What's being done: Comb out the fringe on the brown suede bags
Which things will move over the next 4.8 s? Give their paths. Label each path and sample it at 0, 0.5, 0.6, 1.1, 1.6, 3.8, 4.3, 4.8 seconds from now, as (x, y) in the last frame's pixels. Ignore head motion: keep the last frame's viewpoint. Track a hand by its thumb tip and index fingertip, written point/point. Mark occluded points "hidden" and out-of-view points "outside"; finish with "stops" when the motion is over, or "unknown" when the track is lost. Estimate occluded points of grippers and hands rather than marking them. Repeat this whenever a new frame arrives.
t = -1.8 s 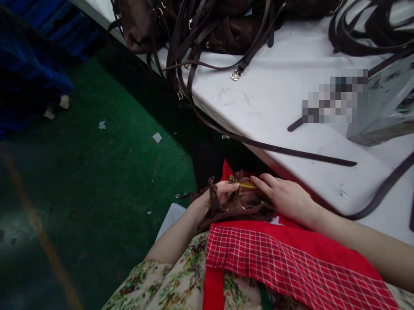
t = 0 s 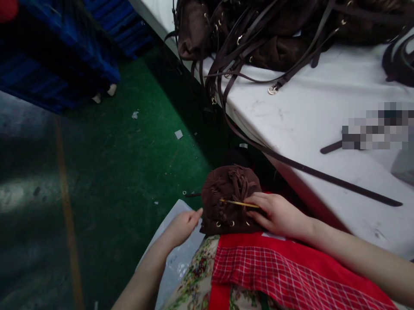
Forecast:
yellow wide-tooth comb: (243, 204) (249, 205) (248, 215) (271, 169) (263, 175) (255, 178) (251, 169) (245, 192)
brown suede fringed bag: (228, 202) (229, 202) (231, 203) (245, 212) (245, 208) (221, 209) (222, 217) (221, 221)
left hand: (201, 210)/(195, 226) (238, 180)/(253, 175) (239, 190)/(259, 183) (253, 185)/(250, 187) (255, 166)/(256, 172) (239, 186)/(242, 189) (255, 201)/(255, 207) unknown
right hand: (251, 215)/(243, 208) (257, 211)/(250, 211) (259, 217)/(249, 215) (261, 187)/(258, 186) (252, 190)/(253, 189) (255, 193)/(251, 192) (248, 182)/(248, 184) (254, 198)/(254, 200)

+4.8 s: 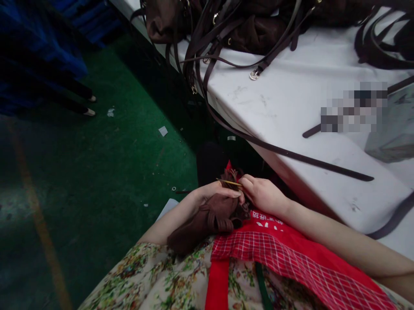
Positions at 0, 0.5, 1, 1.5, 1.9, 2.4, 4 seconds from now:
yellow wide-tooth comb: (234, 183) (232, 178) (248, 166) (236, 187) (235, 185) (243, 171) (251, 172)
right hand: (242, 189)/(243, 191) (242, 187)/(240, 184) (253, 170)/(254, 174) (245, 193)/(246, 193) (247, 191)/(246, 191) (249, 176)/(251, 179) (257, 179)/(257, 183)

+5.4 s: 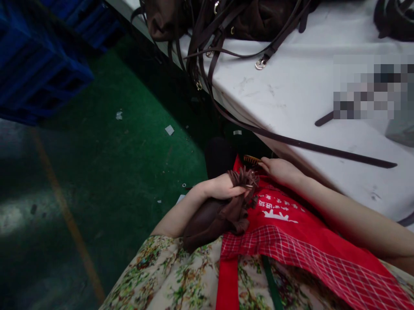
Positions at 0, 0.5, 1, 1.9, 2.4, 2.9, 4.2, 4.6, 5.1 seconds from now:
yellow wide-tooth comb: (254, 161) (272, 138) (238, 132) (234, 150) (234, 158) (242, 170) (248, 162) (253, 144) (264, 160)
brown suede fringed bag: (217, 215) (188, 175) (197, 159) (226, 177) (225, 184) (220, 193) (235, 202) (247, 194) (245, 193)
left hand: (252, 191)/(248, 196) (162, 139)/(178, 150) (135, 144)/(157, 126) (220, 196)/(221, 198) (176, 144)/(189, 143) unknown
right hand: (259, 166)/(263, 169) (259, 155)/(258, 145) (232, 155)/(224, 131) (236, 165)/(234, 151) (234, 174)/(234, 169) (243, 194)/(242, 188) (252, 182)/(246, 178) (249, 165)/(258, 164) (273, 164)/(268, 166)

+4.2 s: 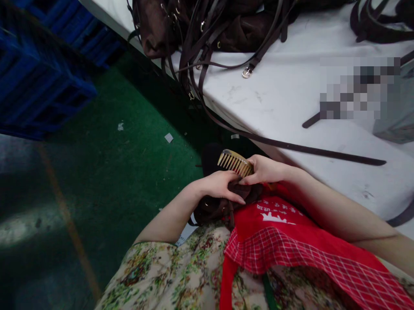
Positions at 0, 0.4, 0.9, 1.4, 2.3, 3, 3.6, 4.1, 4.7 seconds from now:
yellow wide-tooth comb: (238, 164) (241, 147) (253, 162) (244, 178) (255, 152) (241, 181) (241, 175) (247, 170) (245, 176)
brown suede fringed bag: (226, 205) (238, 196) (236, 196) (239, 210) (242, 196) (233, 206) (240, 208) (244, 203) (240, 206)
left hand: (245, 203)/(241, 188) (253, 187)/(259, 181) (245, 183)/(251, 184) (263, 199)/(269, 202) (255, 185)/(258, 190) (251, 198)/(255, 193) (257, 194)/(263, 192) (258, 193)/(256, 199) (254, 194)/(256, 198)
right hand: (242, 184)/(237, 181) (238, 168)/(247, 167) (260, 166)/(257, 167) (255, 185)/(253, 184) (259, 159)/(261, 165) (253, 187)/(251, 185) (254, 181)/(252, 180) (252, 173)/(255, 172) (255, 180)/(260, 185)

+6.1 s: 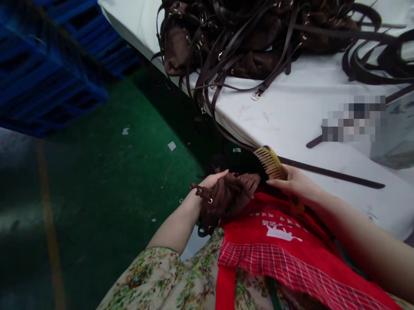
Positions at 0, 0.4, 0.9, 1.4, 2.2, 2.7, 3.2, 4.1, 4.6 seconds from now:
yellow wide-tooth comb: (273, 165) (278, 174) (276, 182) (265, 177) (255, 171) (262, 177) (268, 215) (249, 180) (255, 178)
brown suede fringed bag: (226, 196) (238, 204) (240, 203) (243, 207) (230, 222) (235, 210) (232, 218) (223, 209) (229, 210)
left hand: (230, 170)/(237, 182) (237, 198)/(239, 194) (251, 193)/(253, 187) (257, 189)/(258, 181) (265, 211)/(265, 199) (255, 182)/(252, 184) (257, 173)/(254, 155) (236, 188)/(241, 188) (245, 196)/(248, 195)
right hand: (266, 178)/(267, 171) (270, 192)/(270, 177) (269, 200)/(267, 184) (260, 195)/(262, 192) (248, 185)/(253, 183) (257, 191)/(252, 178) (242, 187)/(251, 193) (248, 191)/(248, 187) (266, 182)/(265, 181)

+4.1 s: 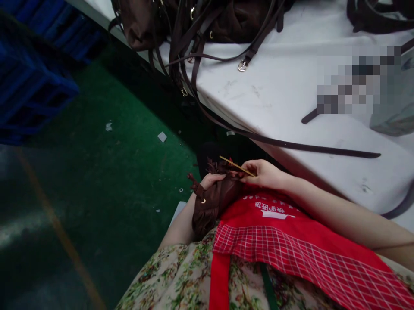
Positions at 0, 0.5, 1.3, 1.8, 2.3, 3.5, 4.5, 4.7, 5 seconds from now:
yellow wide-tooth comb: (241, 168) (248, 164) (242, 176) (235, 162) (245, 171) (228, 172) (239, 170) (242, 153) (237, 183)
brown suede fringed bag: (217, 200) (223, 201) (218, 202) (223, 202) (217, 203) (223, 207) (226, 217) (225, 209) (224, 210)
left hand: (228, 176)/(235, 176) (238, 185)/(241, 183) (234, 186)/(239, 181) (243, 194)/(246, 186) (237, 185)/(239, 184) (251, 185)/(241, 198) (253, 201)/(250, 205) (248, 192)/(242, 202) (250, 189)/(243, 199)
right hand: (241, 179)/(240, 175) (260, 167)/(258, 165) (245, 193)/(247, 189) (243, 179)/(243, 178) (249, 180)/(254, 173) (241, 178)/(241, 175) (246, 178)/(249, 178) (251, 162)/(254, 169) (249, 189)/(252, 191)

